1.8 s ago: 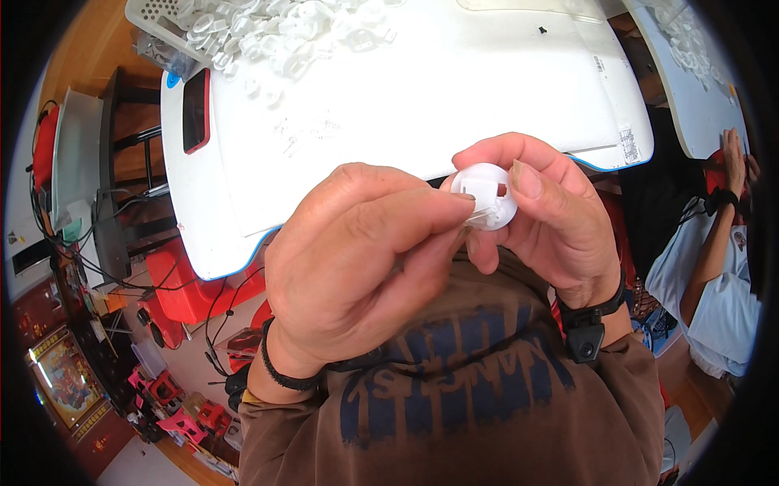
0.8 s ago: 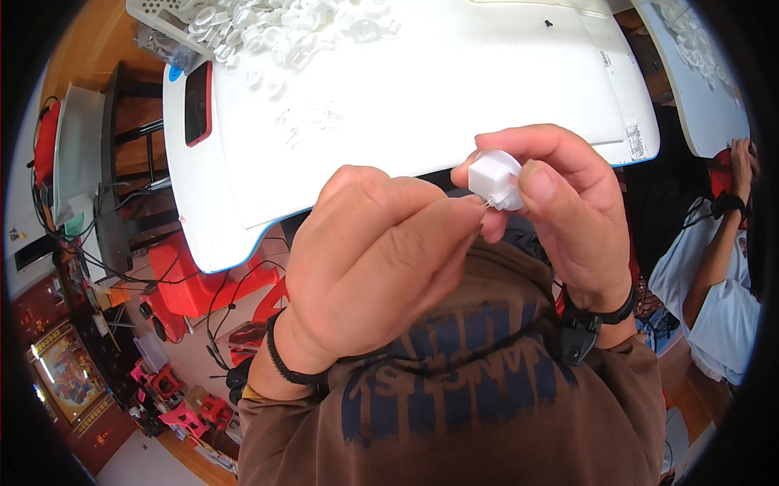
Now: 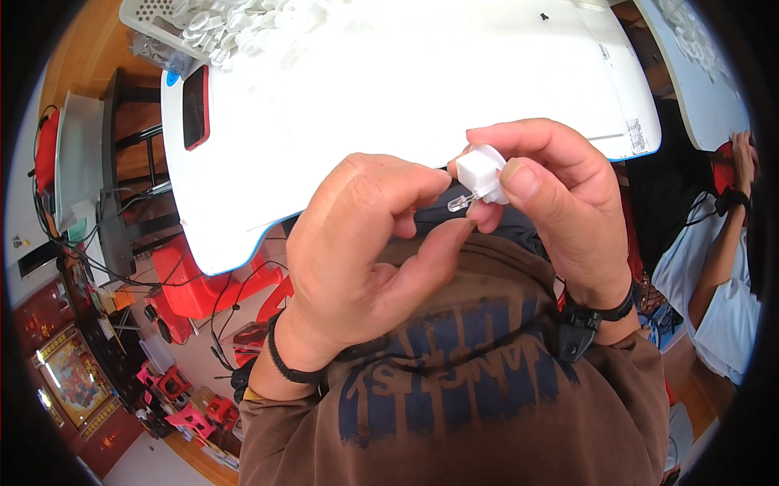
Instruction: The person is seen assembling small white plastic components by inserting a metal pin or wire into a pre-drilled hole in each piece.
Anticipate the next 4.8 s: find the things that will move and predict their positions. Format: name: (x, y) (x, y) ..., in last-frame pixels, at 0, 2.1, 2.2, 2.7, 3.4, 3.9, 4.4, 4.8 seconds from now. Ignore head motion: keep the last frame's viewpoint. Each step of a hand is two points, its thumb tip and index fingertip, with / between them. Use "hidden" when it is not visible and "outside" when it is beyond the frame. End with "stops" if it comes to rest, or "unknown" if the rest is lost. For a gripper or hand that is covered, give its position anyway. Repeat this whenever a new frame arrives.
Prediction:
white round plastic component: hidden (336, 23) (339, 23) (400, 47) (489, 98) (487, 92) (486, 86) (497, 93)
left hand: (436, 212)/(443, 190) (306, 139)/(305, 131) (307, 131)/(306, 122) (320, 117)/(316, 116) (331, 102)/(328, 92) (286, 97)/(281, 79) (395, 109)/(393, 95) (401, 115)/(397, 99)
right hand: (514, 163)/(467, 137) (372, 24)/(361, 21) (375, 28)/(365, 27) (453, 78)/(431, 60) (481, 101)/(488, 81) (479, 102)/(485, 83) (479, 88)/(482, 69) (490, 92)/(492, 73)

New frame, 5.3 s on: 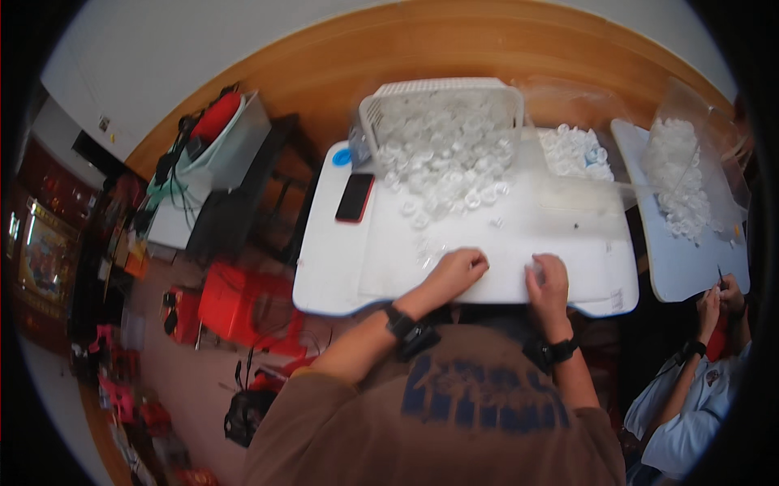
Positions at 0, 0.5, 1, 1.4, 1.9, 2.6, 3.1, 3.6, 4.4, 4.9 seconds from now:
white round plastic component: (536, 270) (553, 227) (531, 232) (532, 236) (531, 237) (539, 246) (529, 253) (537, 267) (559, 272) (555, 269)
clear LED with wire leads: hidden (506, 219) (512, 240) (520, 242) (519, 245) (526, 254) (504, 259) (520, 266) (544, 279) (542, 273)
left hand: (485, 269)/(482, 266) (498, 225)/(496, 210) (503, 245)/(510, 230) (514, 251)/(521, 228) (513, 253)/(522, 231) (518, 260)/(529, 242) (502, 261)/(506, 255) (517, 265)/(518, 261) (533, 282)/(546, 267) (535, 273)/(541, 265)
right hand: (530, 274)/(536, 261) (567, 230)/(553, 206) (550, 242)/(533, 216) (550, 241)/(536, 225) (547, 242)/(535, 228) (540, 261)/(542, 233) (539, 271)/(543, 244) (546, 280)/(547, 257) (554, 298)/(562, 261) (549, 292)/(558, 258)

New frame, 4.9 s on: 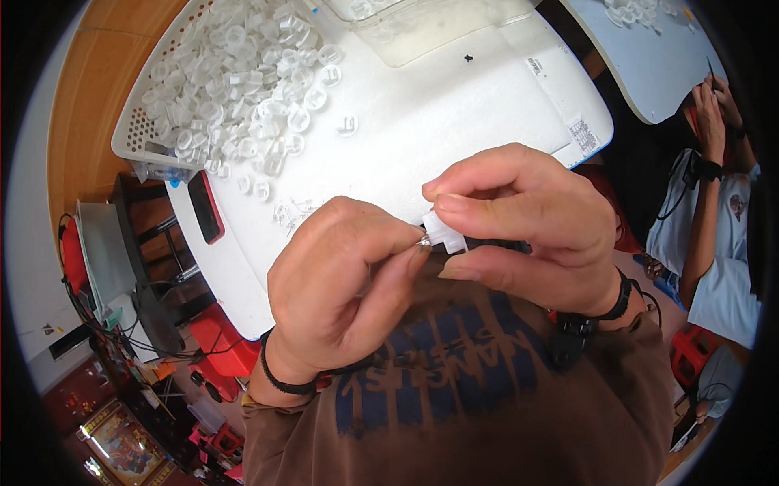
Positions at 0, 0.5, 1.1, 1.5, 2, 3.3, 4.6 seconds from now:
white round plastic component: (444, 230) (594, 94) hidden hidden hidden hidden hidden
white round plastic component: (348, 123) (348, 123) (348, 123) (348, 123) (356, 150) (358, 211) (380, 220)
clear LED with wire leads: hidden hidden hidden hidden hidden (320, 233) (357, 244)
left hand: (412, 241)/(411, 236) (383, 237)/(379, 223) (367, 251)/(365, 242) (321, 257)/(320, 250) (327, 219)/(326, 209) (311, 241)/(291, 225) (351, 254)/(332, 242)
right hand: (455, 269)/(436, 213) (582, 95)/(583, 75) unknown

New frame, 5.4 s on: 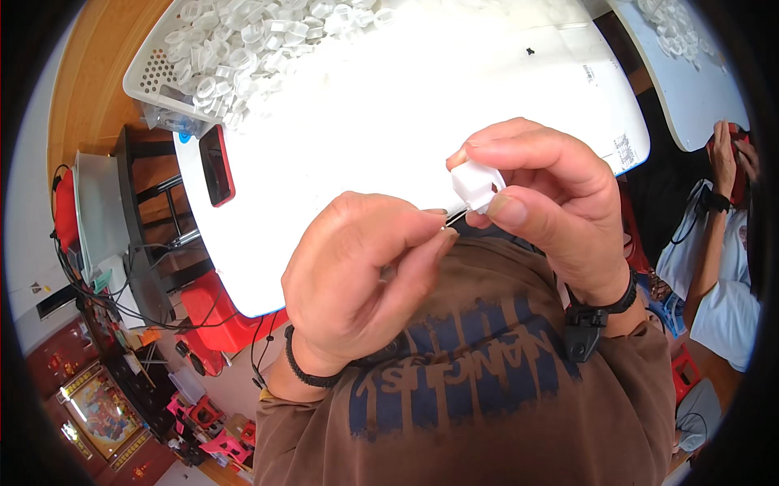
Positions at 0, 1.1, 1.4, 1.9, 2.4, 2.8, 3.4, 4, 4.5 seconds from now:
white round plastic component: (477, 186) (468, 190) (469, 189) (490, 166) (620, 93) (629, 75) hidden hidden hidden
clear LED with wire leads: (447, 222) (465, 215) (454, 219) (481, 170) hidden hidden hidden hidden hidden
white round plastic component: hidden hidden hidden hidden hidden hidden (331, 78) (346, 77) (372, 93)
left hand: (436, 226)/(428, 211) (439, 219)/(448, 209) (438, 223)/(441, 209) (443, 211)/(449, 187) (412, 227)/(412, 207) (409, 233)/(405, 216) (350, 183)/(346, 180) (333, 179)/(329, 178) (319, 186)/(317, 171)
right hand: (500, 201)/(470, 151) (494, 204)/(456, 158) (491, 219)/(465, 165) (508, 178)/(503, 134) (620, 94)/(622, 83) (629, 76)/(632, 59) (354, 88)/(342, 80) (364, 86)/(352, 75) (382, 94)/(374, 82)

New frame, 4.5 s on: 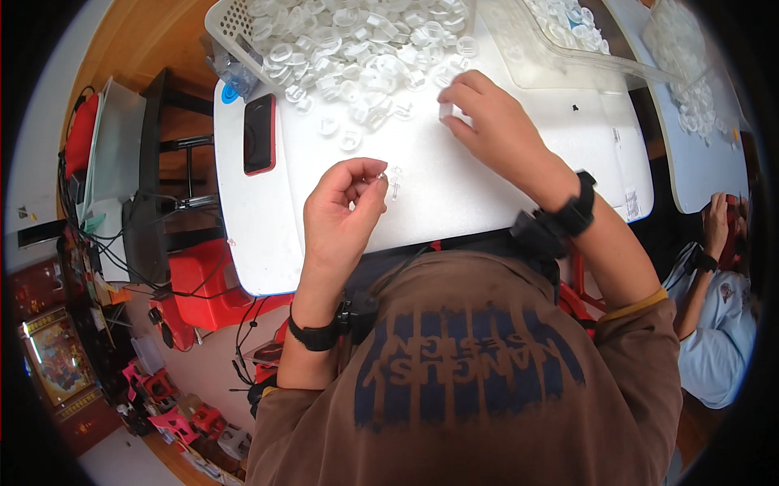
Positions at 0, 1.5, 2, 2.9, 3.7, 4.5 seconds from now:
white round plastic component: (447, 112) (543, 195) (524, 191) (539, 201) (544, 191) (532, 215)
clear LED with wire leads: (381, 176) (511, 205) (501, 204) (525, 212) (521, 208) (513, 224)
left hand: (385, 181)/(383, 167) (492, 208)/(496, 179) (490, 211)/(496, 190) (516, 213)/(514, 210) (512, 209)/(507, 209) (499, 222)/(513, 215)
right hand: (455, 116)/(450, 103) (536, 218)/(530, 164) (549, 210)/(512, 152) (558, 215)/(533, 171) (542, 226)/(551, 178) (529, 250)/(537, 200)

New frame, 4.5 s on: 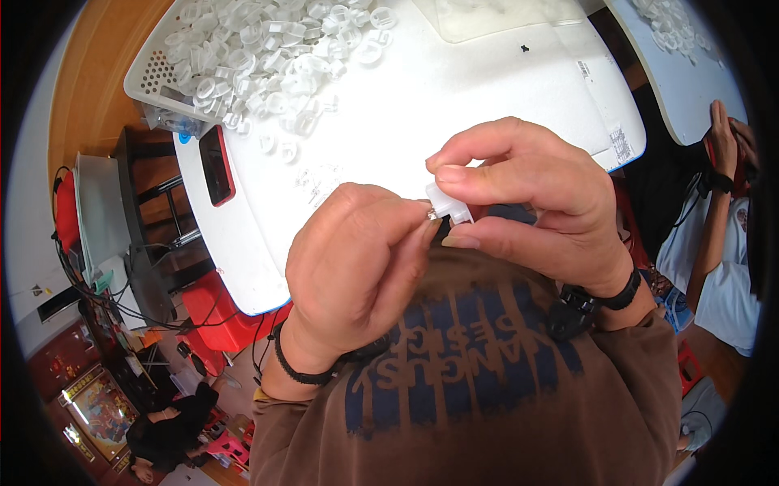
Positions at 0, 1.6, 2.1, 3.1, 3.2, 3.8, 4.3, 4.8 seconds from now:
white round plastic component: (369, 52) (369, 52) (372, 50) (423, 160) (430, 174) (440, 198) (436, 200) (442, 194)
clear LED with wire leads: hidden hidden hidden (323, 189) (351, 194) (402, 220) (400, 220) (414, 218)
left hand: (419, 215)/(424, 206) (307, 205)/(308, 199) (345, 172)/(343, 163) (300, 184)/(308, 153) (323, 193)/(329, 157) (386, 230)/(378, 212) (390, 231)/(375, 213) (395, 224)/(391, 209)
right hand: (463, 241)/(440, 185) outside (371, 56)/(358, 47) (413, 159)/(379, 127) (433, 176)/(390, 138) (466, 193)/(412, 158) (459, 205)/(402, 158) (462, 204)/(414, 153)

